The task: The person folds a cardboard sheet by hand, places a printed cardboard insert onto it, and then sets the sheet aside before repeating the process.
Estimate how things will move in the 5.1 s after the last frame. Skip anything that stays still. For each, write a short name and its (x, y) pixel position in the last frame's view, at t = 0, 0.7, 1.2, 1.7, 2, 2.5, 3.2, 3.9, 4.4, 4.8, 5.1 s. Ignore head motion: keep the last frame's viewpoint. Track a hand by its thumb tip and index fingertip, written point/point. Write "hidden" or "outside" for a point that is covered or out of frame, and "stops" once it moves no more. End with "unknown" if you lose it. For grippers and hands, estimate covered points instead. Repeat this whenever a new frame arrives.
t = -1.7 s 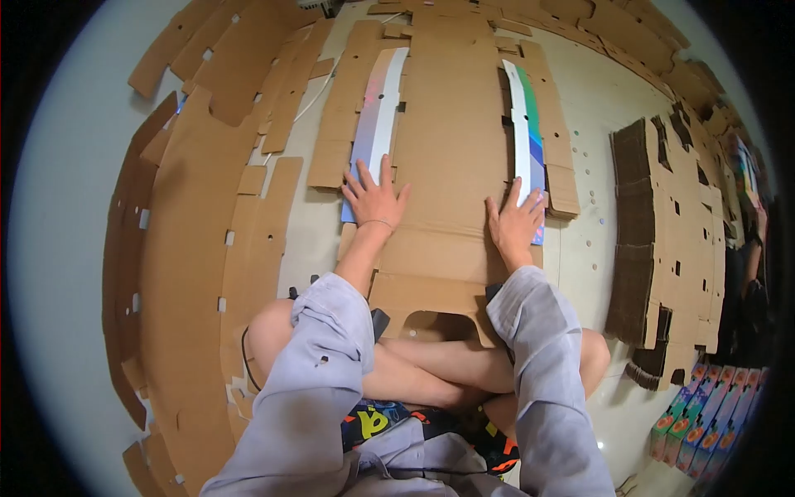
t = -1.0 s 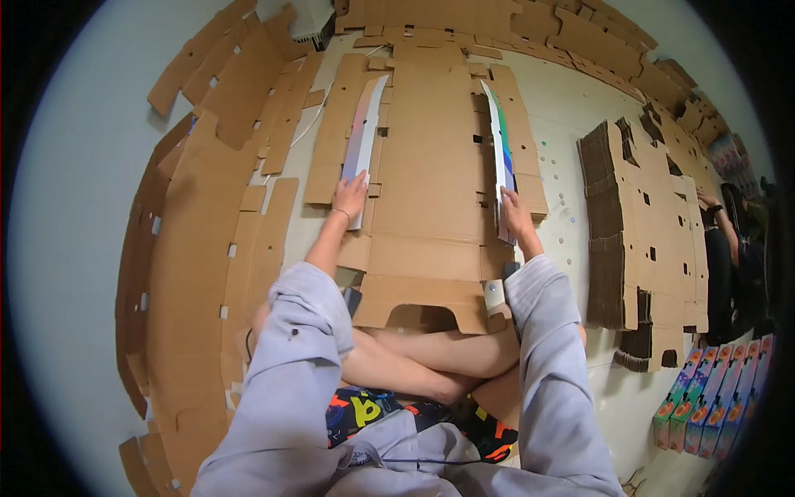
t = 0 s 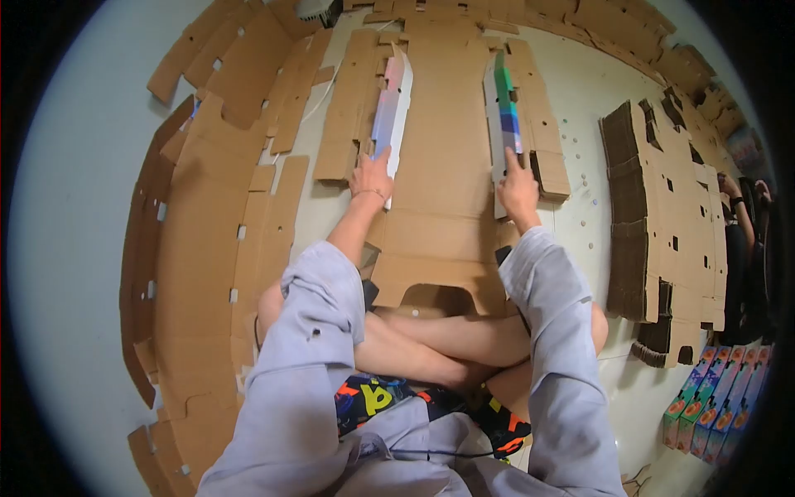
die-cut cardboard box sheet: (445, 162) (447, 164) (447, 163) (449, 150) (449, 154) (454, 150) (448, 144) (443, 157) stops
left hand: (383, 175)/(386, 141) (402, 174)/(397, 140) (427, 173)/(406, 141) (411, 117)/(393, 100) (420, 121)/(403, 101) (440, 130)/(419, 105) (449, 129)/(432, 107) (420, 132)/(406, 96) (386, 200)/(372, 146) (328, 170)/(311, 159) (335, 195)/(333, 181)
right hand: (507, 182)/(514, 145) (495, 180)/(503, 143) (475, 166)/(495, 144) (500, 116)/(504, 128) (484, 119)/(496, 108) (477, 118)/(491, 105) (452, 128)/(466, 107) (489, 133)/(499, 112) (521, 196)/(539, 159) (559, 212)/(575, 195) (556, 208)/(561, 190)

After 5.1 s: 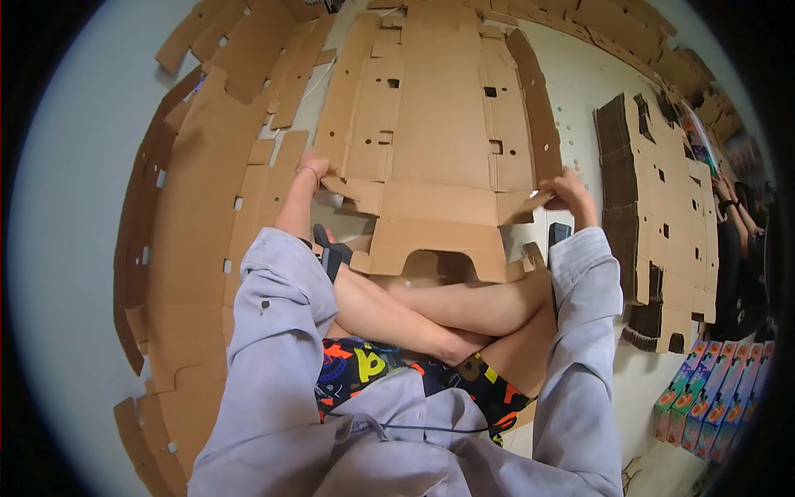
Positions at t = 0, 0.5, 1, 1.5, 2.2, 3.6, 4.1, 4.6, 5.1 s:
die-cut cardboard box sheet: (440, 130) (511, 91) (747, 224) (725, 250) (729, 240) (706, 225) (715, 233) stops
left hand: (333, 167)/(332, 154) (361, 124)/(357, 105) (664, 153)/(659, 138) (643, 243)/(645, 232) (649, 257)/(642, 247) (413, 188)/(410, 182) (415, 196)/(412, 190) (423, 212)/(420, 201) (428, 223)/(430, 211)
right hand: (549, 185)/(553, 170) (647, 166)/(645, 150) unknown

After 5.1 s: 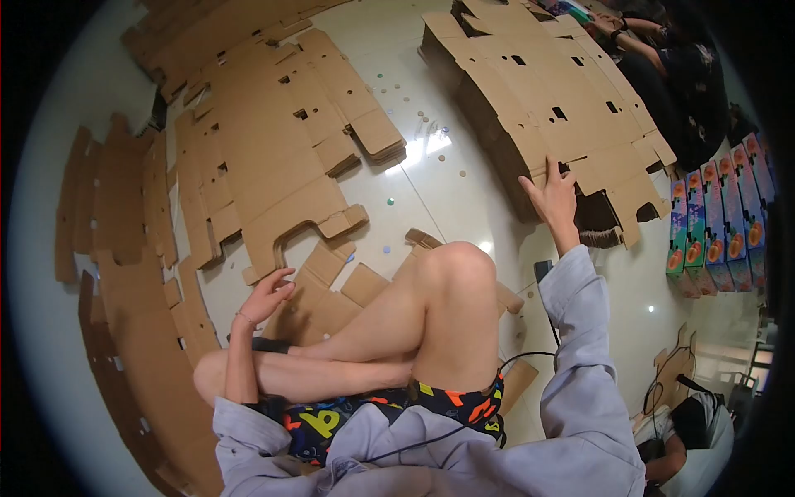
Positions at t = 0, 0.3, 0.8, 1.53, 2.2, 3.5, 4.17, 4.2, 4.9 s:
die-cut cardboard box sheet: (559, 93) (557, 88) (546, 81) stops
die-cut cardboard box sheet: (263, 143) (263, 143) (263, 143) (272, 154) (272, 153) (262, 147) (278, 165) (278, 166) (263, 146)
left hand: (293, 286)/(294, 270) (293, 286)/(294, 271) (258, 274)/(257, 257) (267, 278)/(258, 255) (237, 259)/(220, 234) (190, 238)/(210, 234) (263, 263)/(257, 248) (273, 272)/(266, 253) (225, 245)/(201, 228)
right hand: (526, 179)/(552, 158) (524, 181)/(552, 154) (523, 179)/(544, 154) (336, 244)/(332, 214) (317, 210)/(312, 183) (310, 200)/(311, 163) (327, 239)/(329, 210) (329, 246)/(330, 215) (310, 186)/(319, 175)

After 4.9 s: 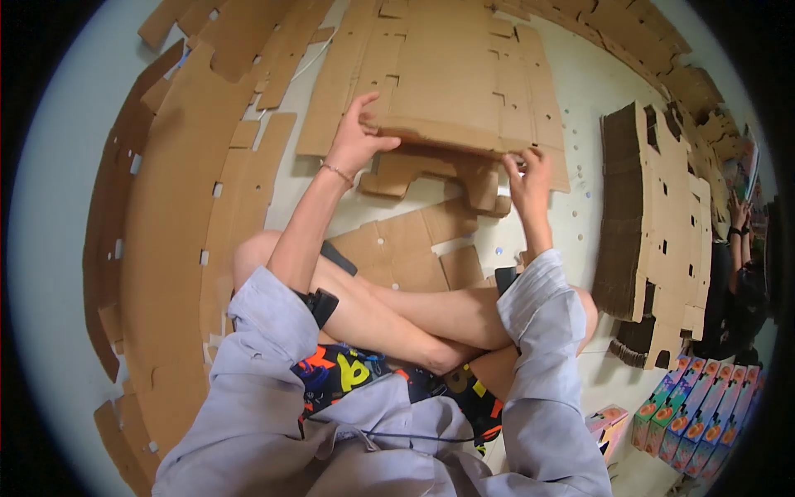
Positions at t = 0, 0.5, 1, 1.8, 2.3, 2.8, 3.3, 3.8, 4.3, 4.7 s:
die-cut cardboard box sheet: (445, 81) (446, 65) (439, 75) (443, 89) (436, 80) (442, 108) (442, 123) (440, 116) (442, 111) (434, 111)
left hand: (398, 137)/(378, 100) (373, 101)/(355, 109) (363, 107)/(342, 117) (386, 179)/(366, 150) (342, 165)/(333, 160) (381, 165)/(383, 154) (359, 198)/(399, 173) (390, 177)/(390, 159) (394, 146)/(387, 149) (379, 100)/(372, 97)
right hand: (505, 157)/(514, 154) (502, 153)/(507, 146) (486, 168)/(492, 185) (469, 179)/(495, 174) (505, 168)/(517, 179) (502, 167)/(498, 168) (494, 223)/(469, 184) (482, 194)/(481, 187) (470, 196)/(474, 178) (491, 158)/(495, 158)

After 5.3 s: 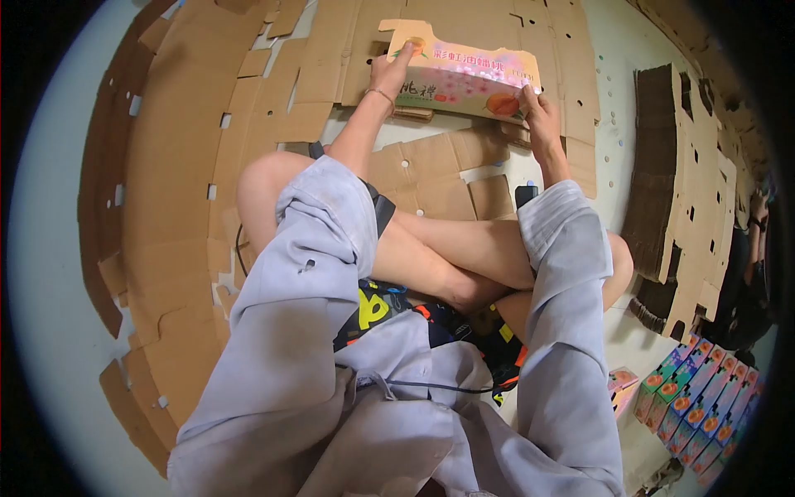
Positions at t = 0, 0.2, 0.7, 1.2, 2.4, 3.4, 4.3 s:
die-cut cardboard box sheet: (466, 25) (461, 29) (462, 36) (461, 29) (465, 36) stops
left hand: (412, 44)/(410, 50) (418, 53)/(403, 63) (411, 63)/(408, 47) (452, 108)/(443, 76) (457, 148)/(468, 93) (442, 122)/(467, 92) (437, 90)/(458, 89)
right hand: (527, 87)/(517, 98) (517, 90)/(511, 106) (506, 94)/(518, 76) (488, 109)/(491, 83) (485, 134)/(476, 89) (478, 123)/(478, 90) (501, 103)/(483, 92)

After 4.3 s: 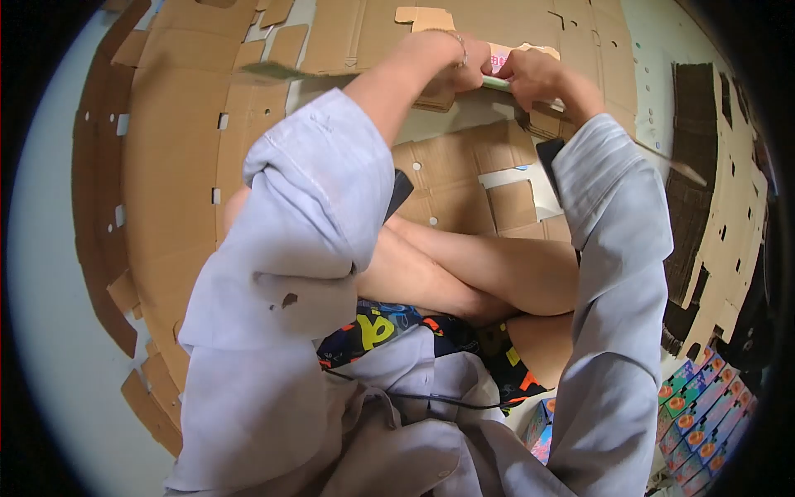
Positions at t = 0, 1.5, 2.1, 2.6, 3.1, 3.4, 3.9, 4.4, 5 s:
die-cut cardboard box sheet: (484, 19) (492, 7) (494, 13) (503, 2) (483, 55) (489, 48) (490, 47) (484, 52) (491, 50)
left hand: (449, 83)/(476, 80) (453, 113)/(489, 88) (459, 129)/(489, 84) outside/(400, 11) (324, 145)/(365, 109) (375, 159)/(387, 108) (380, 77)/(370, 52) (424, 114)/(412, 87) (414, 121)/(457, 94)
right hand: (527, 100)/(505, 84) (502, 135)/(505, 96) (490, 132)/(502, 86) (639, 90)/(592, 70) (571, 198)/(564, 153) (540, 194)/(549, 133) (580, 125)/(586, 121) (541, 142)/(544, 133) (528, 164)/(502, 134)

